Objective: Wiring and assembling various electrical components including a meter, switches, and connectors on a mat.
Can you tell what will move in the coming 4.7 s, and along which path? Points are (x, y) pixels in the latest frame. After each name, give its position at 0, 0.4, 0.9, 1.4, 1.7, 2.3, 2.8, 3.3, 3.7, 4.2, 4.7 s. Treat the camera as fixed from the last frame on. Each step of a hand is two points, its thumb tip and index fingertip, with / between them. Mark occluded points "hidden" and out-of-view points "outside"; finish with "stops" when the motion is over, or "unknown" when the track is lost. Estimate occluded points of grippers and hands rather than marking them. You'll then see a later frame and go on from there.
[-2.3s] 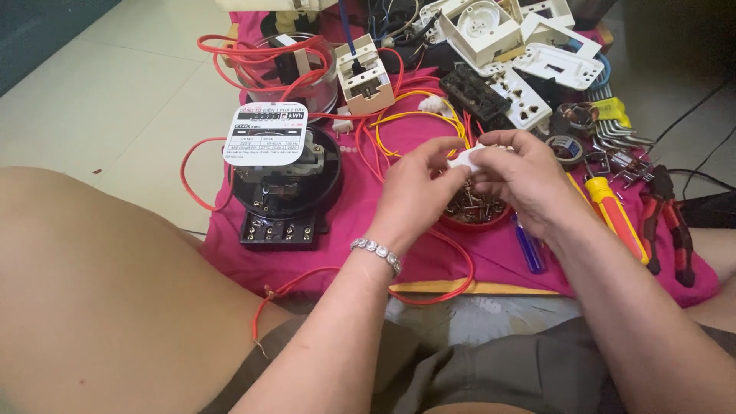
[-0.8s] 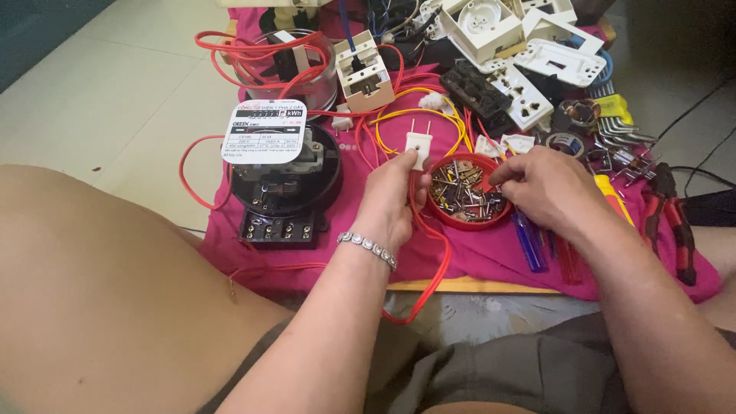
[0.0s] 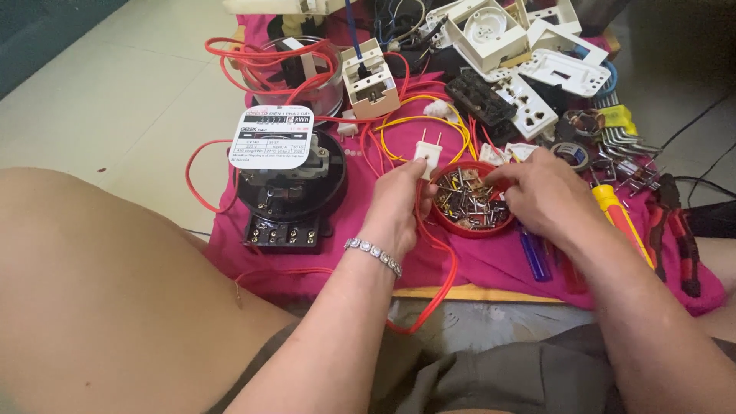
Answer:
white two-pin plug: (427, 156) (426, 157) (427, 156) (429, 154) (428, 156) (430, 155) (430, 155) (429, 157) (431, 158) (445, 158) (457, 159)
red twin-core cord: (449, 279) (448, 280) (449, 278) (451, 276) (450, 278) (451, 277) (451, 278) (451, 280) (452, 280) (460, 283) (469, 286)
left hand: (420, 160)/(419, 165) (420, 162)/(419, 165) (418, 162)/(432, 166) (419, 161)/(432, 165) (419, 162)/(431, 166) (419, 162)/(431, 166) (421, 161)/(421, 164) (422, 164)/(423, 166) (424, 164)/(425, 165) (439, 163)/(432, 164) (455, 167)/(444, 166)
right hand: (515, 191)/(489, 183) (509, 193)/(482, 184) (515, 185)/(500, 187) (521, 186)/(498, 181) (536, 178)/(505, 176) (534, 189)/(499, 196) (500, 198)/(495, 196) (491, 193)/(489, 192) (489, 193)/(490, 192) (471, 168)/(475, 160) (470, 169)/(474, 164)

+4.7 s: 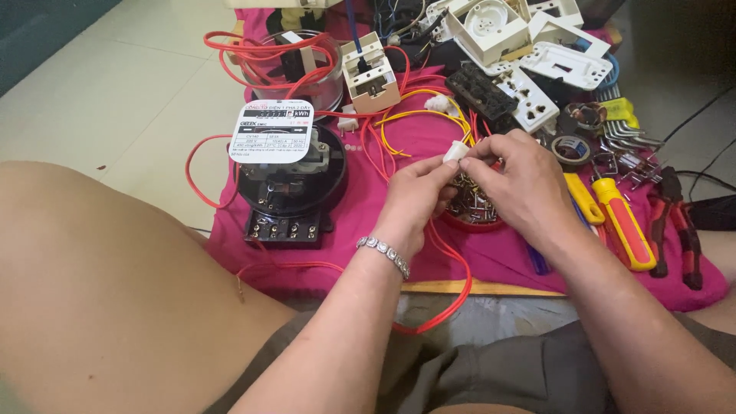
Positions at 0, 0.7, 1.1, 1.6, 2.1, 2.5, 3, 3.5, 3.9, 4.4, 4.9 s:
white two-pin plug: (457, 154) (464, 155) (417, 152) (417, 155) (418, 155) (419, 154) stops
red twin-core cord: (468, 282) (461, 285) (432, 276) (430, 276) (428, 276) (429, 276) (435, 275) stops
long screwdriver with clear red handle: (570, 255) (570, 255) (570, 255) (570, 255) (576, 233) (625, 212) (570, 216) (561, 221) (564, 222) (547, 230) (540, 227)
left hand: (454, 162)/(443, 162) (456, 162)/(448, 161) (407, 160)/(415, 157) (408, 164)/(416, 162) (410, 164)/(416, 160) (410, 163)/(416, 159) (415, 161)/(421, 156) (419, 162)/(424, 156) (421, 161)/(422, 152) (418, 158)/(414, 148) (418, 161)/(416, 150)
right hand: (469, 164)/(473, 159) (478, 163)/(495, 160) (552, 204)/(553, 201) (556, 212)/(566, 218) (550, 228)/(559, 221) (590, 219)/(608, 218) (553, 242)/(544, 216) (540, 240)/(533, 221) (542, 238)/(532, 224) (522, 254)/(523, 239) (520, 252)/(523, 244)

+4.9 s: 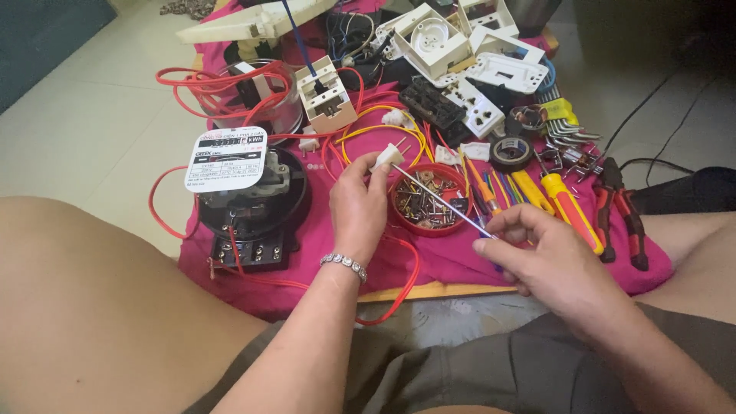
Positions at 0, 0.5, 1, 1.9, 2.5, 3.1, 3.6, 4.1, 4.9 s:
white two-pin plug: (389, 159) (390, 158) (388, 158) (390, 152) (390, 151) (389, 149) (389, 148) (388, 141) (383, 149)
long screwdriver with clear red handle: (469, 222) (472, 222) (471, 223) (466, 226) (465, 227) (466, 229) (477, 235) (465, 226) (466, 225)
left hand: (384, 169)/(382, 159) (384, 170)/(381, 159) (384, 169)/(380, 158) (384, 165)/(381, 152) (382, 164)/(381, 152) (382, 163)/(381, 150) (382, 161)/(383, 149) (381, 156)/(378, 141) (379, 169)/(378, 150)
right hand: (483, 248)/(487, 239) (485, 247)/(485, 236) (485, 248)/(483, 238) (490, 236)/(469, 228) (478, 248)/(473, 237) (478, 251)/(470, 236) (499, 228)/(475, 245) (482, 242)/(466, 231) (480, 252)/(472, 230)

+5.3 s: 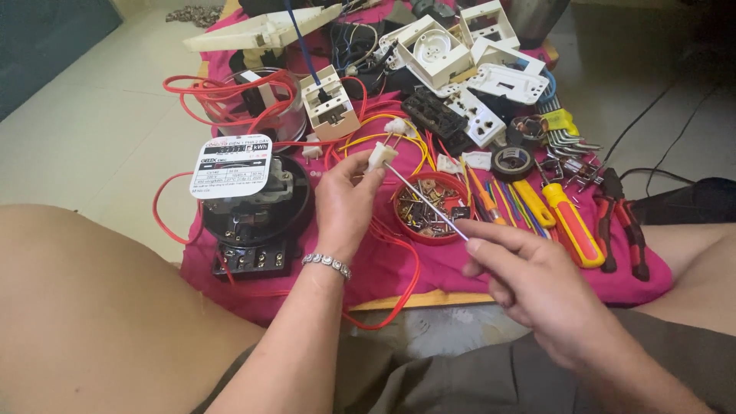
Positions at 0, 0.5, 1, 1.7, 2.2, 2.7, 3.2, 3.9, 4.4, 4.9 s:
white two-pin plug: (383, 156) (382, 153) (383, 154) (388, 155) (389, 153) (387, 150) (391, 151) (360, 154) (368, 153) (345, 155)
red twin-core cord: (414, 279) (414, 276) (414, 277) (414, 279) (415, 279) (414, 277) (417, 280) (412, 268) (428, 267) (396, 271)
long screwdriver with clear red handle: (460, 233) (460, 239) (467, 245) (470, 245) (469, 243) (460, 243) (462, 236) (526, 210) (500, 197) (513, 225)
left hand: (379, 175)/(378, 156) (378, 171)/(374, 152) (381, 172)/(375, 153) (384, 171)/(380, 153) (385, 172)/(383, 153) (383, 169)/(381, 150) (386, 171)/(386, 152) (366, 172)/(355, 157) (359, 165)/(355, 152) (349, 157)/(330, 135)
right hand: (478, 248)/(458, 227) (472, 259)/(459, 249) (492, 242)/(468, 255) (498, 245)/(467, 244) (501, 238)/(448, 235) (468, 247)/(445, 229) (472, 236)/(442, 227) (533, 227)/(530, 203) (504, 206)/(512, 180) (398, 246)/(395, 220)

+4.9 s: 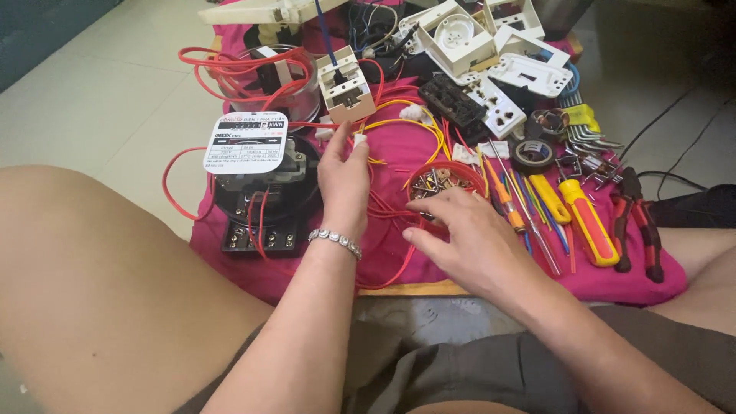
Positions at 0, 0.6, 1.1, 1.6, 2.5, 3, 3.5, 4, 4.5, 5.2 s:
white two-pin plug: (360, 141) hidden hidden (387, 144) (387, 144) (404, 127) (405, 137) stops
red twin-core cord: (405, 261) (287, 271) (399, 238) (450, 129) (488, 179) (470, 199) (453, 195) (451, 189) (459, 167) (445, 166)
left hand: (364, 144)/(344, 120) (388, 155)/(386, 127) (415, 136)/(437, 101) (430, 144)/(435, 148) (437, 249)/(451, 247) (356, 187)/(379, 176) (436, 140)/(437, 136) (462, 164)/(458, 144) (455, 161)/(460, 158) (461, 190)/(461, 178)
right hand: (412, 236)/(409, 210) (373, 281)/(379, 274) (383, 246)/(373, 242) (404, 205)/(403, 186) (594, 133)/(567, 125) (503, 176)/(486, 155) (434, 204)/(425, 186) (426, 212)/(434, 214) (480, 170)/(486, 141) (475, 191)/(475, 197)

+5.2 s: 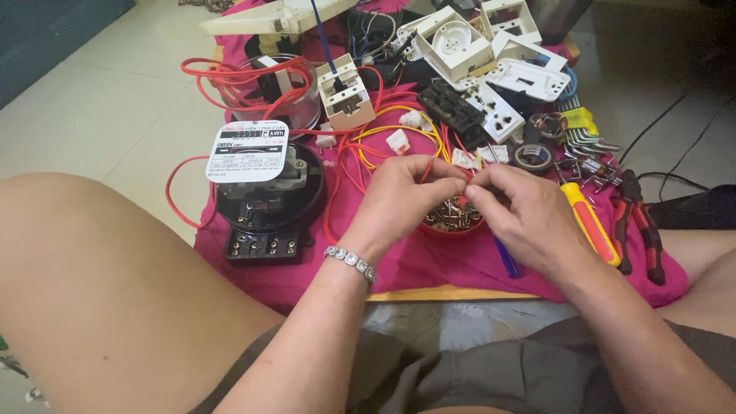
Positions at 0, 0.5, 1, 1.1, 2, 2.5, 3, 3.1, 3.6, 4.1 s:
red twin-core cord: (443, 170) (461, 176) (466, 183) (466, 182) (454, 209) (463, 186) (464, 185) (464, 184) (465, 180) (465, 177)
left hand: (459, 194)/(459, 182) (458, 207)/(462, 198) (459, 195)/(460, 191) (459, 192)/(458, 188) (469, 236)/(457, 243) (463, 212)/(465, 214) (461, 199)/(461, 208) (459, 198)/(461, 208) (465, 206)/(467, 199) (458, 192)/(463, 191)
right hand: (473, 195)/(473, 201) (482, 204)/(485, 219) (476, 194)/(482, 208) (474, 192)/(481, 205) (473, 211)/(461, 206) (484, 207)/(476, 210) (483, 212)/(473, 198) (482, 207)/(475, 200) (486, 192)/(481, 208) (482, 196)/(478, 171)

